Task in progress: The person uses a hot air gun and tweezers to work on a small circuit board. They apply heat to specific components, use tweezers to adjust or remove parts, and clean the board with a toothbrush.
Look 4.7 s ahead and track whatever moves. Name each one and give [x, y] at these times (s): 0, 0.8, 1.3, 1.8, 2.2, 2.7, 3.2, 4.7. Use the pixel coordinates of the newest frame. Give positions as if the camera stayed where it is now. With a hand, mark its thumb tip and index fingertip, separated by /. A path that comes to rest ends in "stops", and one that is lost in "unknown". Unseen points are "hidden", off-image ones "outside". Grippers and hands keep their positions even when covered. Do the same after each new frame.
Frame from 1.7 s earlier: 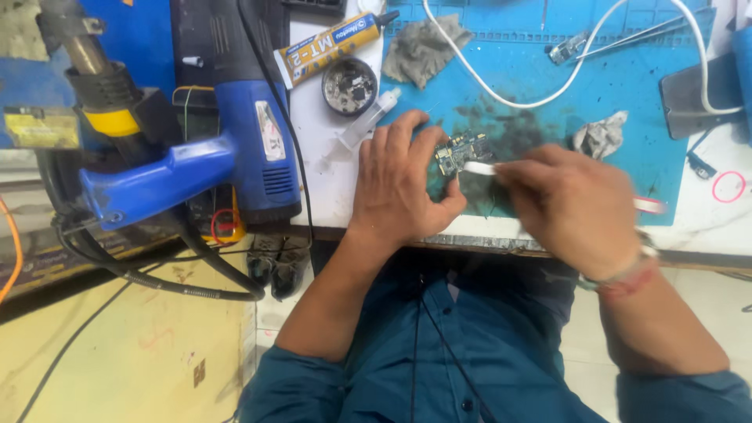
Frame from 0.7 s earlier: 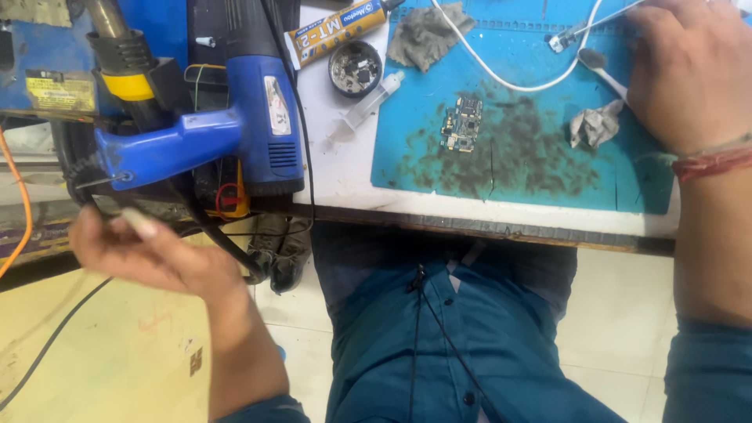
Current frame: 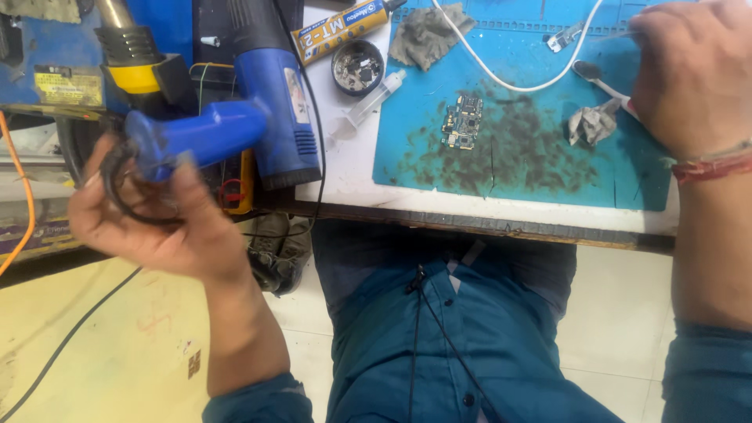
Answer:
metal tweezers: [620, 34] [654, 163] [599, 210] [564, 237] [531, 234] [479, 231] [531, 192] [514, 102]
blue pistol-grip heat gun: [261, 108] [241, 94] [258, 90] stops
black hot air wand with yellow collar: [136, 78] [136, 78] [122, 98] [24, 197] [444, 191] [501, 161] [363, 179] [448, 81]
left hand: [179, 167]/[100, 177] [232, 154]/[95, 137] [173, 183]/[170, 184] [89, 187]/[66, 183] [384, 275]/[365, 231] [446, 324]/[432, 306] [327, 316]/[306, 257] outside/[462, 5]
right hand: [676, 46]/[657, 38] [649, 170]/[646, 157] [564, 191]/[574, 188] [546, 208]/[559, 208] [452, 297]/[446, 291] [451, 214]/[445, 209] [463, 192]/[495, 170] [465, 143]/[496, 101]

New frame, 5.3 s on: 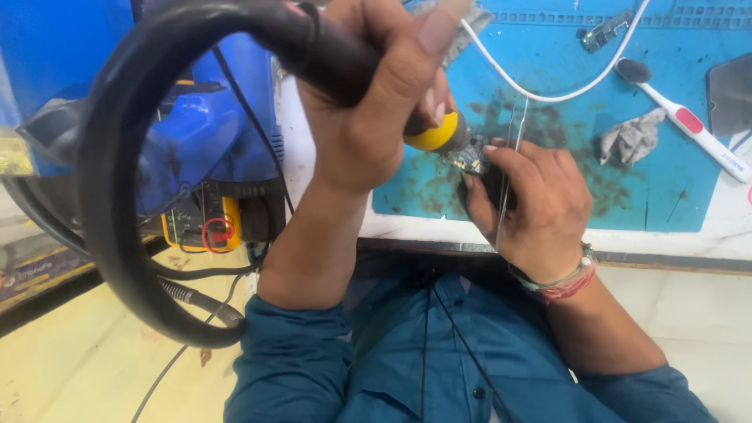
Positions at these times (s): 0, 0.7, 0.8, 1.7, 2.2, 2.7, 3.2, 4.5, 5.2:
metal tweezers: [511, 173] [552, 192] [553, 189] [542, 185] [546, 186] [545, 185] [545, 185] [554, 187] [550, 193]
black hot air wand with yellow collar: [431, 129] [433, 136] [434, 137] [436, 137] [435, 135] [434, 134] [438, 134] [447, 137] [442, 152]
left hand: [432, 29]/[413, 69] [447, 48]/[454, 65] [449, 49]/[456, 66] [460, 50]/[464, 65] [453, 45]/[465, 57] [451, 44]/[458, 62] [454, 44]/[450, 73] [471, 34]/[436, 86] [454, 48]/[431, 81]
right hand: [475, 179]/[495, 150] [518, 186]/[527, 169] [513, 180]/[522, 169] [506, 179]/[517, 172] [507, 176]/[516, 169] unknown

